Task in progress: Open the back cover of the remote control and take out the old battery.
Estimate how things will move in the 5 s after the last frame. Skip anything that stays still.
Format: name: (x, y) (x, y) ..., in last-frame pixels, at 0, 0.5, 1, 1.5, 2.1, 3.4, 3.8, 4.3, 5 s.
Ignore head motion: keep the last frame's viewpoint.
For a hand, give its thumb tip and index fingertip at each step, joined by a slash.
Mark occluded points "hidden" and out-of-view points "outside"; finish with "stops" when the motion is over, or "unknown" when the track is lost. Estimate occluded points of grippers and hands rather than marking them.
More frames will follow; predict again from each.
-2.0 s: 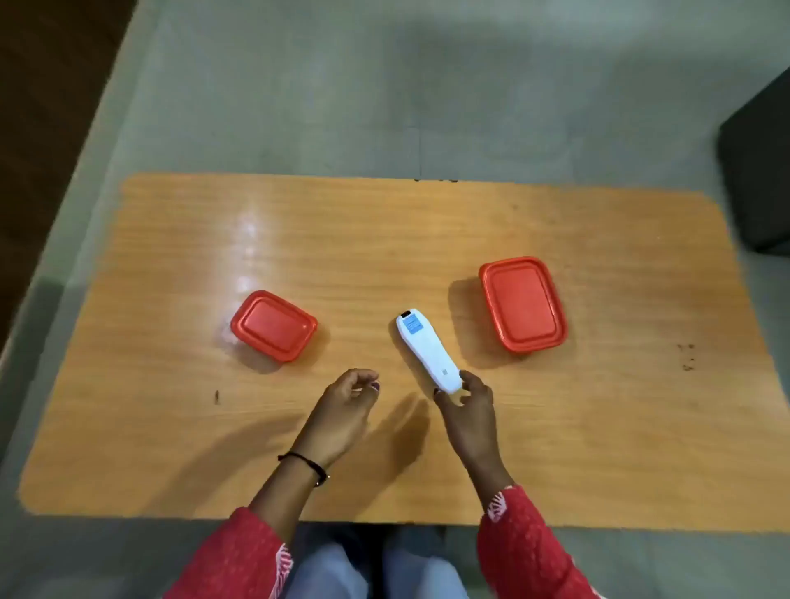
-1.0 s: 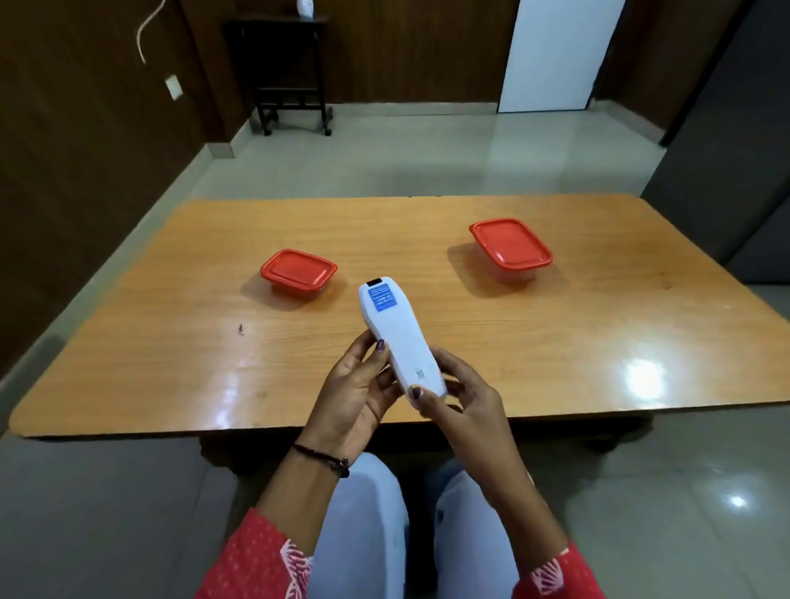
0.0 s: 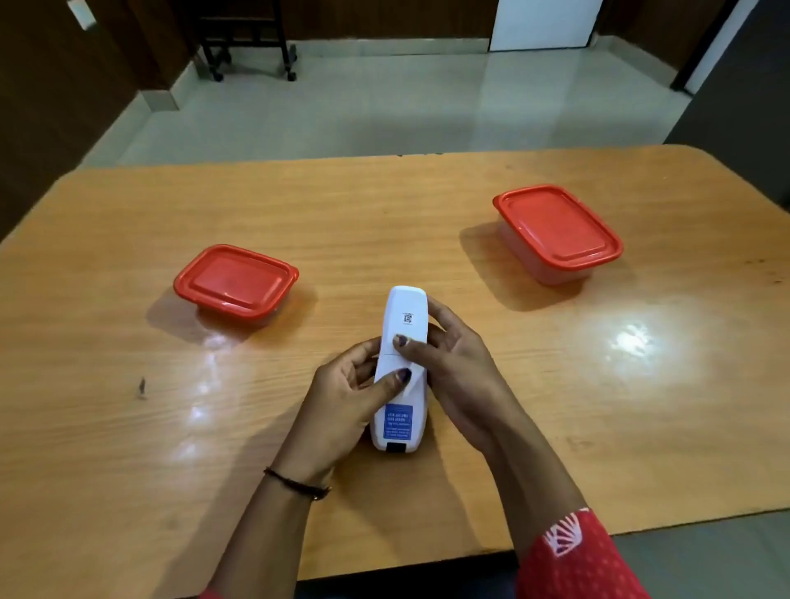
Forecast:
white remote control: (401, 368) (412, 363) (406, 376) (394, 401) (377, 358) (410, 359) (404, 358) stops
white battery cover: (407, 316) (413, 313) (426, 327) (429, 363) (498, 336) (505, 341) stops
blue battery: hidden hidden hidden hidden (392, 314) (422, 375) (413, 379) stops
blue battery: hidden hidden hidden hidden (401, 318) (409, 375) (404, 384) stops
left hand: (407, 374)/(404, 333) (421, 373)/(410, 334) (408, 373)/(407, 334) (400, 394)/(402, 359) (378, 356)/(378, 330) (406, 403)/(390, 340) (435, 428)/(405, 331) (426, 419)/(400, 326) (437, 414)/(398, 326)
right hand: (396, 337)/(403, 296) (403, 328)/(415, 293) (436, 344)/(415, 277) (431, 381)/(411, 337) (486, 348)/(513, 311) (408, 390)/(424, 343) (415, 381)/(410, 356) (412, 359)/(410, 362) (421, 363)/(410, 360)

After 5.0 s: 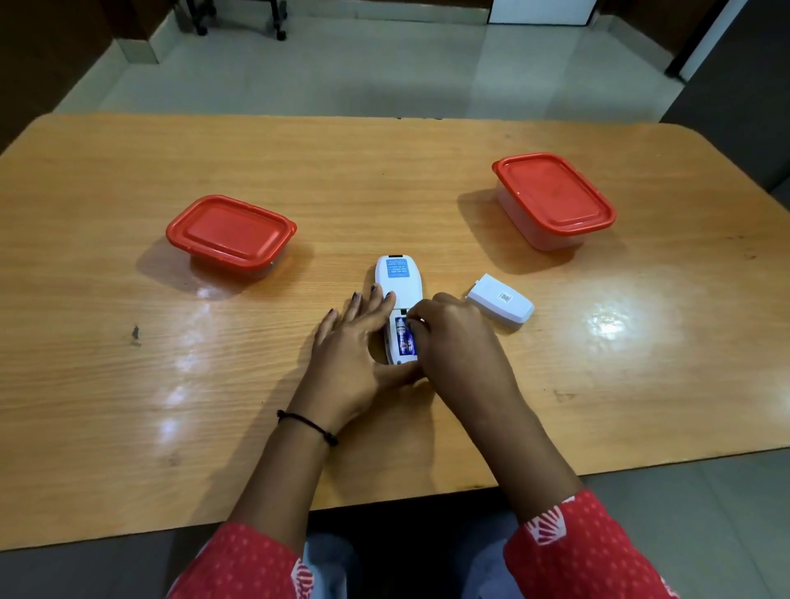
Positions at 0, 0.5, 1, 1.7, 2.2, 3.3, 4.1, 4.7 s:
blue battery: (411, 336) (412, 335) (415, 336) (413, 334) (422, 316) (489, 327) stops
blue battery: (402, 336) (401, 338) (402, 338) (402, 337) (403, 340) (400, 342) (425, 356) (446, 367)
left hand: (435, 365)/(399, 282) (428, 360)/(395, 282) (432, 361)/(394, 283) (434, 365)/(394, 284) (441, 368)/(395, 285) (420, 360)/(395, 284) (425, 360)/(393, 285) (423, 362)/(417, 293)
right hand: (421, 317)/(410, 315) (420, 317)/(412, 313) (422, 310)/(411, 303) (430, 337)/(434, 303) (426, 316)/(424, 306) (400, 308)/(406, 310) (410, 336)/(401, 331) (435, 380)/(434, 340)

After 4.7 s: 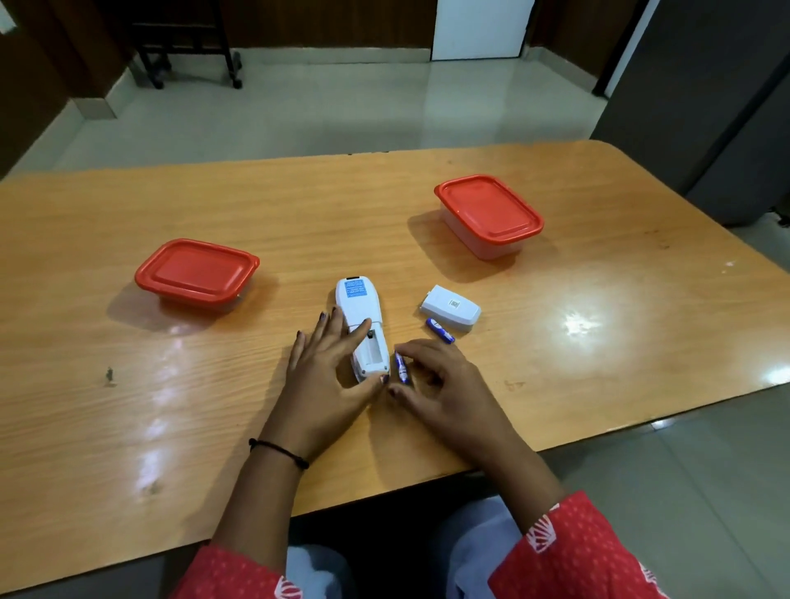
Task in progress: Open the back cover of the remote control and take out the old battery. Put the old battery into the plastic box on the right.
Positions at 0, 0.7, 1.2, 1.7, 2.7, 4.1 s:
blue battery: (401, 368) (423, 352) stops
large clear plastic box: (485, 230) (486, 231) (464, 265) (448, 480) (395, 559) (543, 360)
large red lid: (488, 207) (491, 208) (481, 239) (466, 467) (393, 479) (664, 322)
left hand: (384, 367)/(372, 307) (429, 279)/(435, 245) (421, 216)/(431, 213) (318, 464)/(450, 412) outside/(397, 475) (560, 406)/(506, 368)
right hand: (396, 383)/(392, 347) (516, 210)/(555, 206) (552, 242)/(537, 230) outside/(379, 479) (518, 551)/(456, 490) (667, 370)/(657, 356)

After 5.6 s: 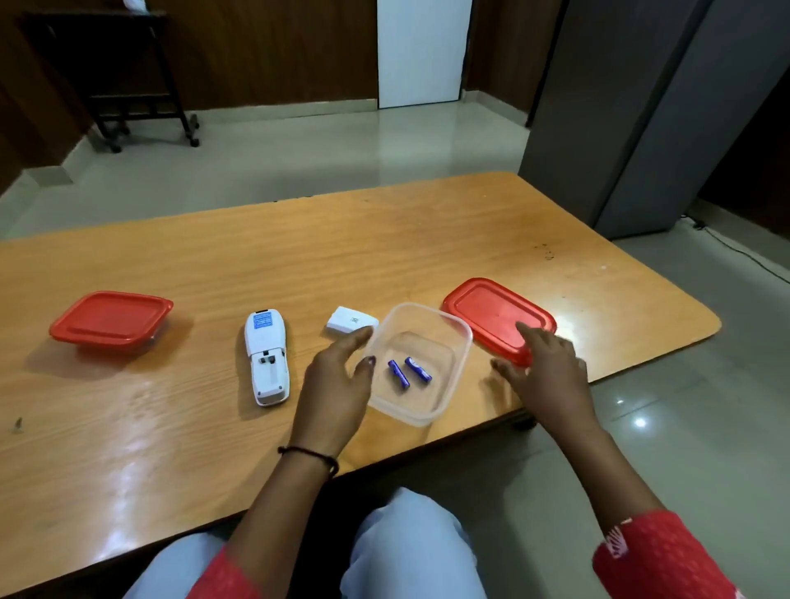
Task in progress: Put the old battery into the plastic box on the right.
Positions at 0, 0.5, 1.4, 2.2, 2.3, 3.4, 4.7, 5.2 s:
large clear plastic box: (416, 363) (422, 373) (424, 380) (442, 399) (457, 434) (466, 444) (490, 176) (489, 176)
large red lid: (497, 319) (528, 306) (426, 364) (444, 386) (460, 421) (468, 433) (491, 166) (490, 163)
left hand: (369, 357)/(373, 326) (359, 404)/(359, 373) (389, 365)/(384, 364) (390, 310)/(413, 340) (415, 336)/(434, 396) (435, 318)/(455, 355) (475, 173)/(470, 178) (466, 168)/(453, 174)
right hand: (500, 357)/(519, 326) (603, 301)/(581, 308) (475, 387)/(476, 363) (510, 384)/(485, 385) (537, 345)/(487, 368) (531, 350)/(479, 376) (500, 179)/(501, 183) (512, 170)/(509, 175)

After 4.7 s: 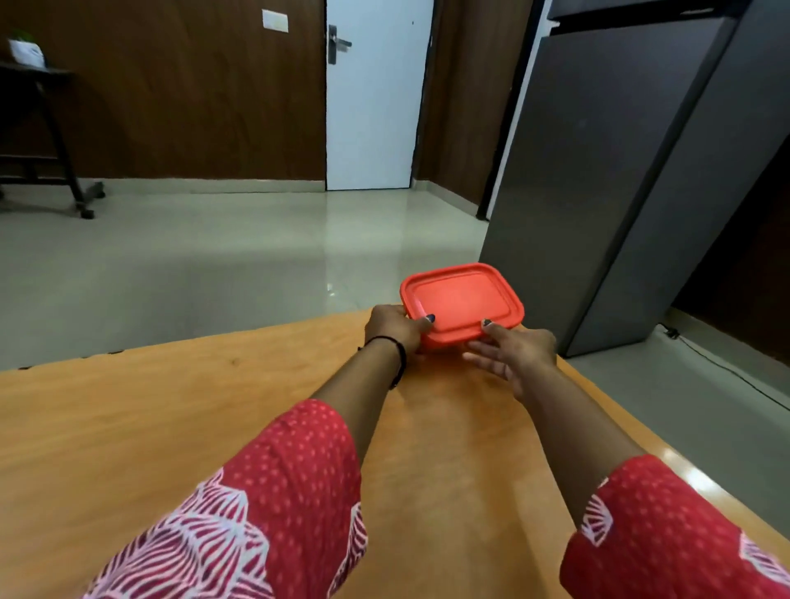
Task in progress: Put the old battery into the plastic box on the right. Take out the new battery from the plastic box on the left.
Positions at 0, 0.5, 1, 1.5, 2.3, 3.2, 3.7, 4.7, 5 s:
left hand: (436, 317)/(429, 322) (421, 308)/(400, 310) unknown
right hand: (479, 328)/(480, 333) (498, 314)/(493, 322) unknown

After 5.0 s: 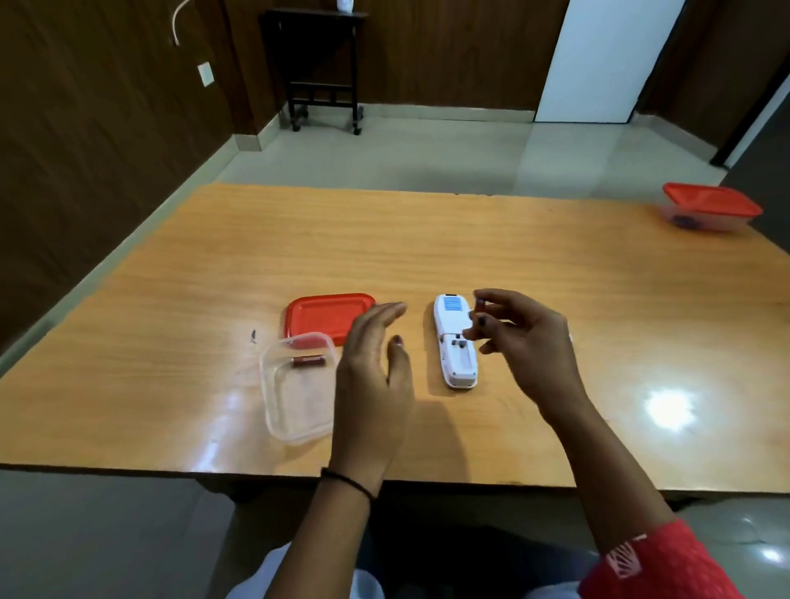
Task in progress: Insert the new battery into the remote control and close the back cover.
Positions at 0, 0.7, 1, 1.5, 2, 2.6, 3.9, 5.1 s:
small clear plastic box: (300, 387) (300, 387) (300, 387) (300, 387) (300, 387) (300, 387) (324, 381) (307, 383)
red battery: (478, 315) (470, 338) (468, 336) (460, 357) (460, 355) (459, 354) stops
red battery: (307, 361) (307, 361) (307, 361) (307, 361) (307, 361) (307, 361) (470, 316) (464, 350)
left hand: (391, 339)/(403, 301) (480, 379)/(451, 319) (472, 376)/(450, 322) (468, 372)/(451, 325) (457, 368)/(452, 325) (465, 371)/(449, 325) (295, 345)/(301, 305) (465, 371)/(457, 331)
right hand: (479, 319)/(471, 295) (472, 330)/(472, 317) (472, 331)/(470, 317) (459, 337)/(456, 330) (461, 350)/(454, 359) (477, 342)/(454, 341) (468, 323)/(464, 290) (468, 362)/(463, 355)

